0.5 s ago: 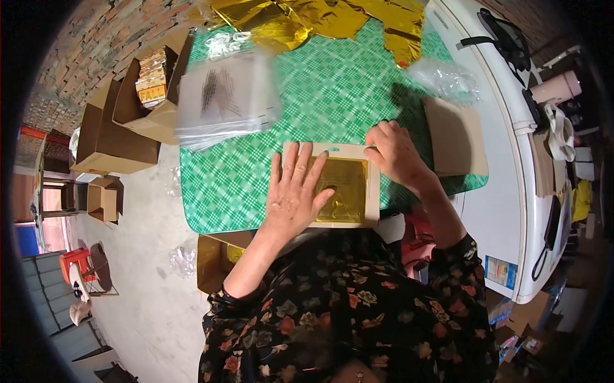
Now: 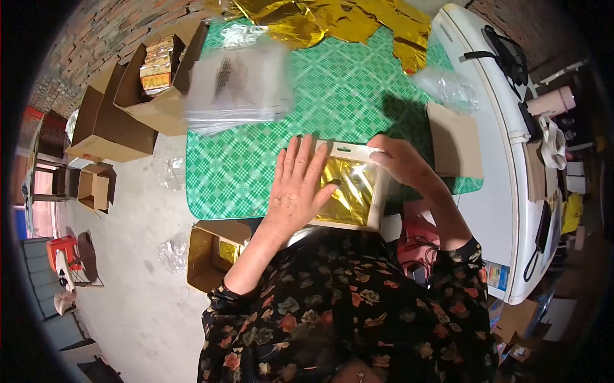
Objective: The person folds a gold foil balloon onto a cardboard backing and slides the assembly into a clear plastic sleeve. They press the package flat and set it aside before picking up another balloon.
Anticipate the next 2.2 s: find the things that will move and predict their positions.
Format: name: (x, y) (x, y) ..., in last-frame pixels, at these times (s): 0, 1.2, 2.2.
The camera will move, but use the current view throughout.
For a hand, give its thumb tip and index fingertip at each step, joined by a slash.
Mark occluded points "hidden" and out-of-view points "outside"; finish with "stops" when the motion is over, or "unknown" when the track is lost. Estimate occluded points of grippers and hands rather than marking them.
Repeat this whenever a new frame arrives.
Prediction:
packaged gold foil balloon with cardboard backing: (340, 187) (292, 126) (224, 173)
left hand: (333, 184)/(320, 142) (247, 151)/(255, 149) (189, 197)/(192, 185)
right hand: (373, 154)/(372, 149) (351, 89)/(336, 69) (273, 153)/(266, 148)

